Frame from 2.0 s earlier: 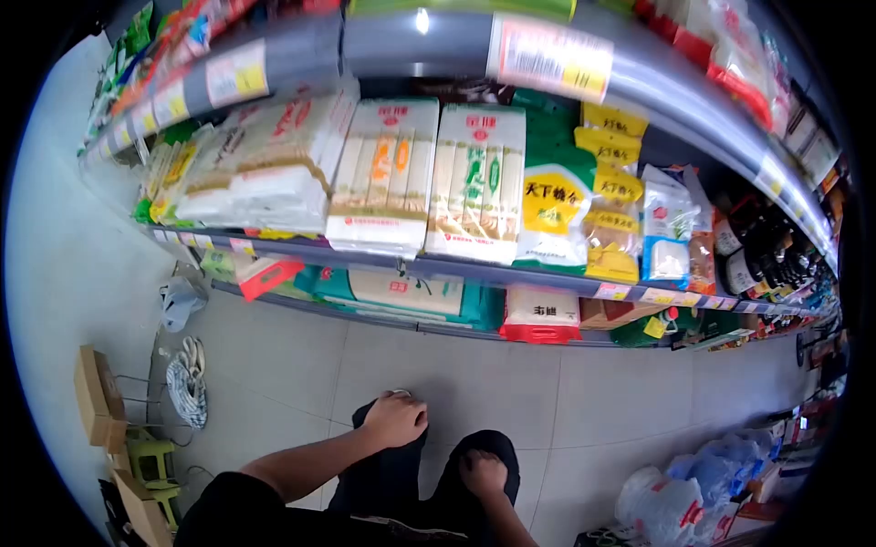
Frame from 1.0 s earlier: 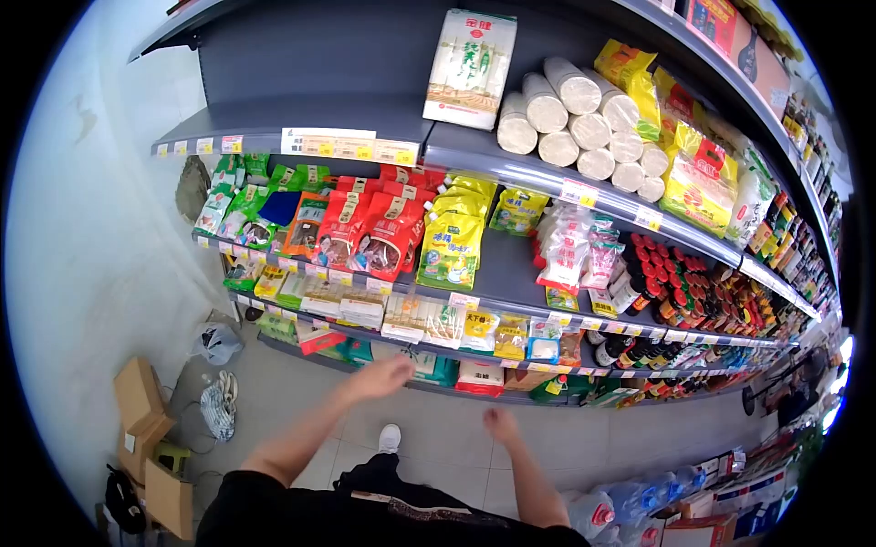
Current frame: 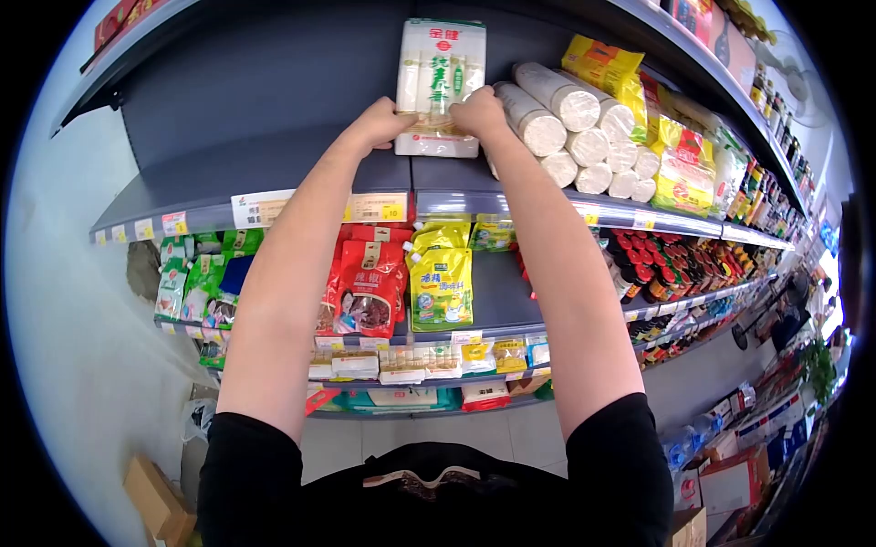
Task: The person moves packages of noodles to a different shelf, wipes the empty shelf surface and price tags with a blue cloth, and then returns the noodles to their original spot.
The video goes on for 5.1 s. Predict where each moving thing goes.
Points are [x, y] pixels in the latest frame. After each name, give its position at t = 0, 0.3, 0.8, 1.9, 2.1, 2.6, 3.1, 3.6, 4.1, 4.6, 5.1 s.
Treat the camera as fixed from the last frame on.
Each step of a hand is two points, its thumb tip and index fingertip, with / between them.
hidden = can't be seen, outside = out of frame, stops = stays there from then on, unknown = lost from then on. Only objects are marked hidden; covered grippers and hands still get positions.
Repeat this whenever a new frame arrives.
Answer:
white and green noodle package: [441, 88] [441, 88] [433, 87] [491, 459] [498, 469] [488, 504] [474, 477] [460, 365] [443, 346] [443, 352] [444, 361]
left hand: [423, 117]/[402, 114] [428, 121]/[409, 116] [407, 93]/[398, 100] [476, 483]/[463, 469] [483, 493]/[469, 479] [478, 520]/[472, 512] [468, 495]/[462, 492] [455, 394]/[439, 374] [445, 378]/[445, 365] [450, 387]/[447, 372] [446, 393]/[446, 379]
right hand: [450, 108]/[485, 97] [452, 114]/[480, 102] [453, 98]/[469, 100] [512, 467]/[514, 450] [521, 479]/[522, 458] [500, 519]/[502, 501] [484, 493]/[490, 480] [471, 379]/[479, 362] [452, 348]/[463, 331] [455, 362]/[463, 346] [456, 379]/[460, 365]

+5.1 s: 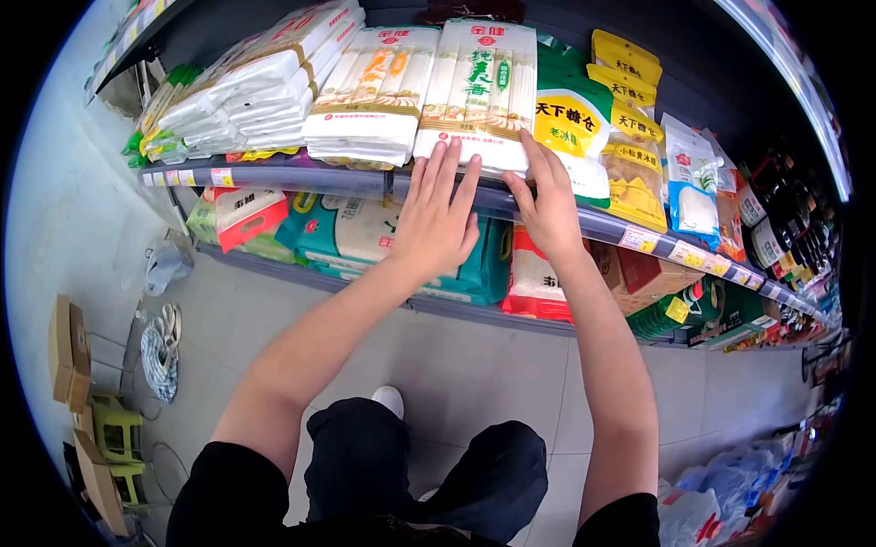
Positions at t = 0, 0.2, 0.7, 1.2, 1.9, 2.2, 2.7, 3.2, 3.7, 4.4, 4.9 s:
white and green noodle package: [479, 93] [478, 94] [480, 68] [475, 67] [472, 92] [472, 102] [472, 128] [529, 97] [572, 98] [580, 87] [582, 87]
left hand: [469, 216]/[477, 156] [462, 220]/[474, 163] [482, 192]/[482, 129] [476, 196]/[480, 134] [459, 223]/[474, 166] [455, 236]/[471, 180] [426, 202]/[431, 195] [499, 160]/[501, 149] [547, 164]/[520, 130] [555, 152]/[557, 109] [559, 153]/[558, 113]
right hand: [506, 177]/[524, 134] [503, 180]/[524, 136] [509, 145]/[526, 104] [507, 151]/[525, 108] [510, 189]/[520, 140] [506, 200]/[519, 152] [501, 231]/[521, 180] [566, 171]/[581, 147] [598, 174]/[612, 158] [593, 166]/[612, 143] [604, 154]/[621, 142]

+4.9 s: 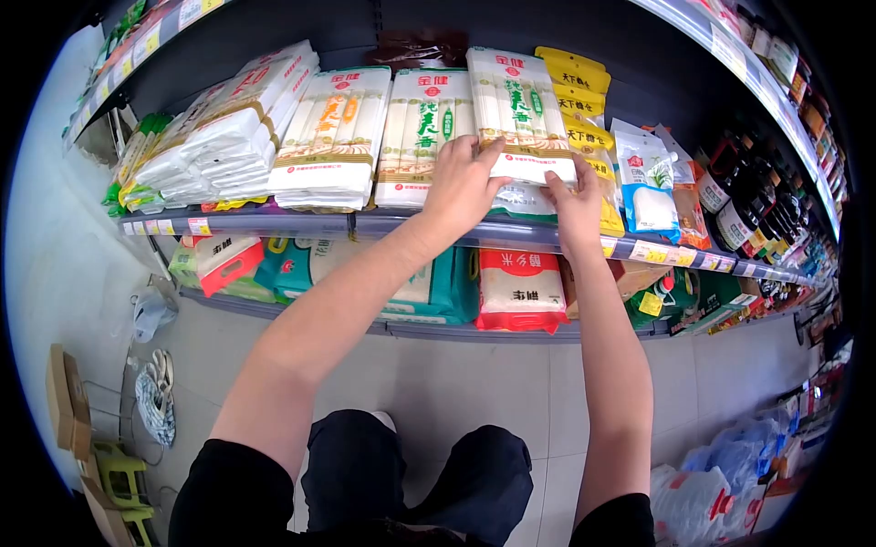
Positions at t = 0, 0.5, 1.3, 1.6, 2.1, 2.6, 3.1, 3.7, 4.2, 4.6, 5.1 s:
white and green noodle package: [520, 114] [477, 94] [377, 63] [382, 64] [382, 57] stops
left hand: [505, 178]/[501, 141] [494, 171]/[484, 132] [448, 88]/[433, 65] [435, 89]/[441, 68] [380, 160]/[389, 149] [410, 440]/[406, 435] outside unknown
right hand: [550, 172]/[567, 157] [544, 142]/[554, 121] [470, 57]/[475, 59] [462, 92]/[470, 74] [482, 129]/[487, 113] [446, 474]/[446, 472] outside unknown

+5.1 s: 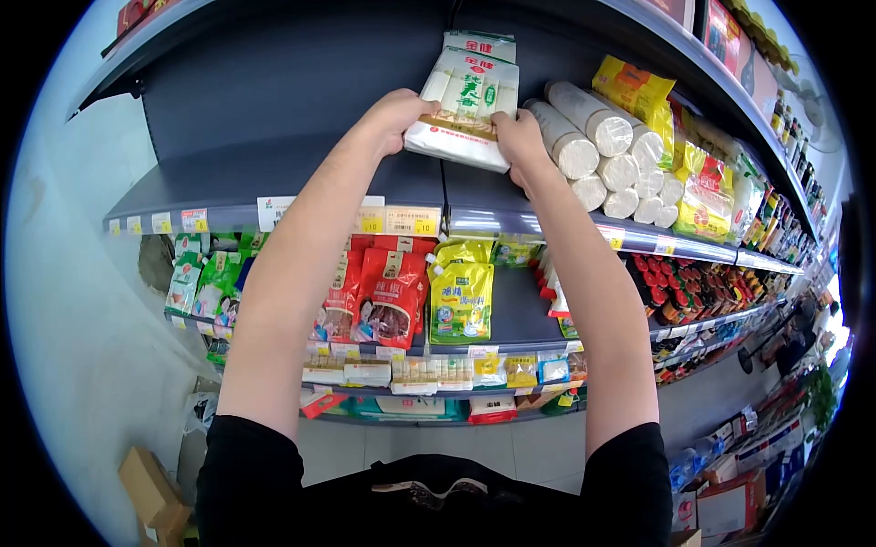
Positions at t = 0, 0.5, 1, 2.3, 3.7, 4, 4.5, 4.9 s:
white and green noodle package: [465, 108] [485, 269] [475, 480] [457, 439] [439, 325] stops
left hand: [440, 102]/[435, 106] [463, 305]/[462, 288] [466, 497]/[463, 486] [459, 445]/[458, 438] [439, 331]/[438, 332] [440, 335]/[438, 342] [449, 363]/[449, 368] [437, 521]/[434, 523]
right hand: [494, 118]/[504, 114] [550, 325]/[569, 277] [516, 508]/[515, 485] [495, 450]/[493, 445] [471, 329]/[470, 324] [468, 329]/[470, 327] [489, 356]/[486, 357] [495, 533]/[497, 535]

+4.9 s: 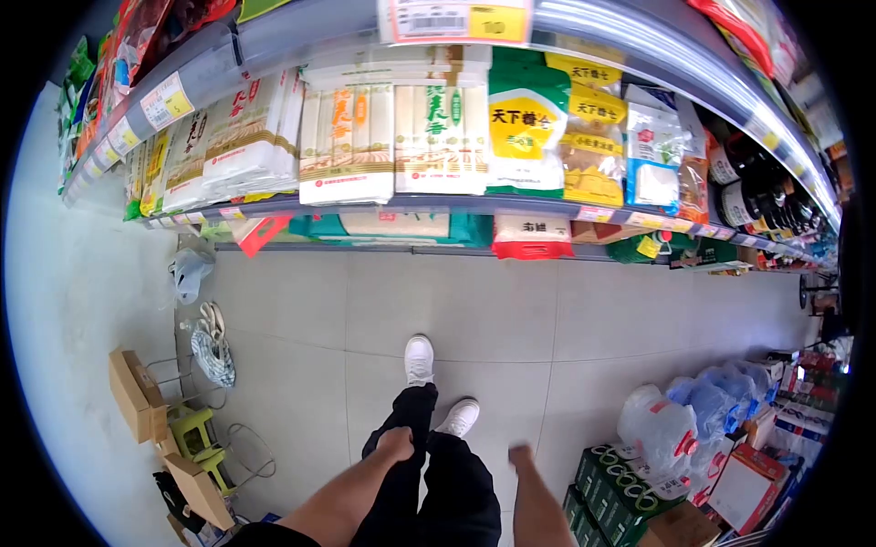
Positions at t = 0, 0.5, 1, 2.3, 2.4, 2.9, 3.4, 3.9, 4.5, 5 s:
left hand: [416, 428]/[413, 430] [428, 406]/[423, 400] [412, 526]/[413, 515] unknown
right hand: [505, 443]/[507, 445] [528, 490]/[526, 488] [546, 500]/[543, 496] unknown

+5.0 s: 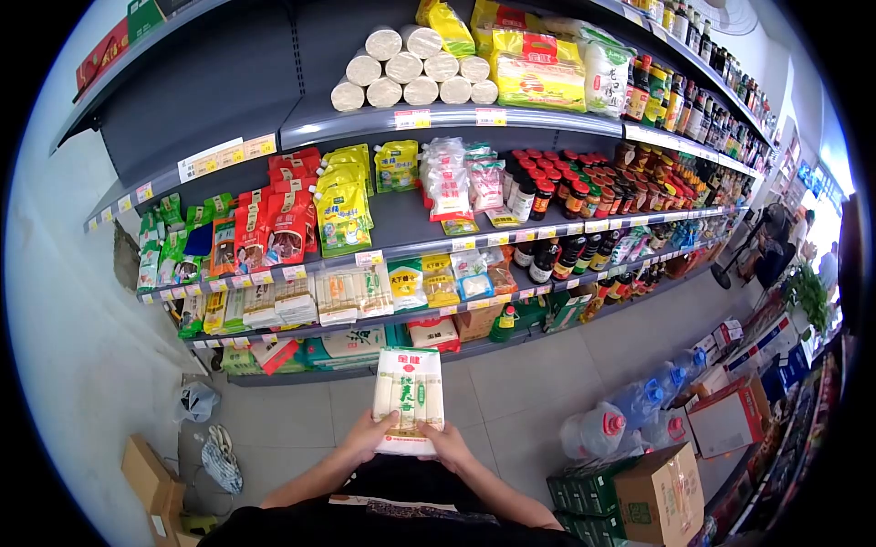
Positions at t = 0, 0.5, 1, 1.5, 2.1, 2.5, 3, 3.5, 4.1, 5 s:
white and green noodle package: [408, 401] [408, 414] [405, 413] [407, 410] [405, 413] [405, 414] [404, 413] [403, 412] [403, 424] [403, 410]

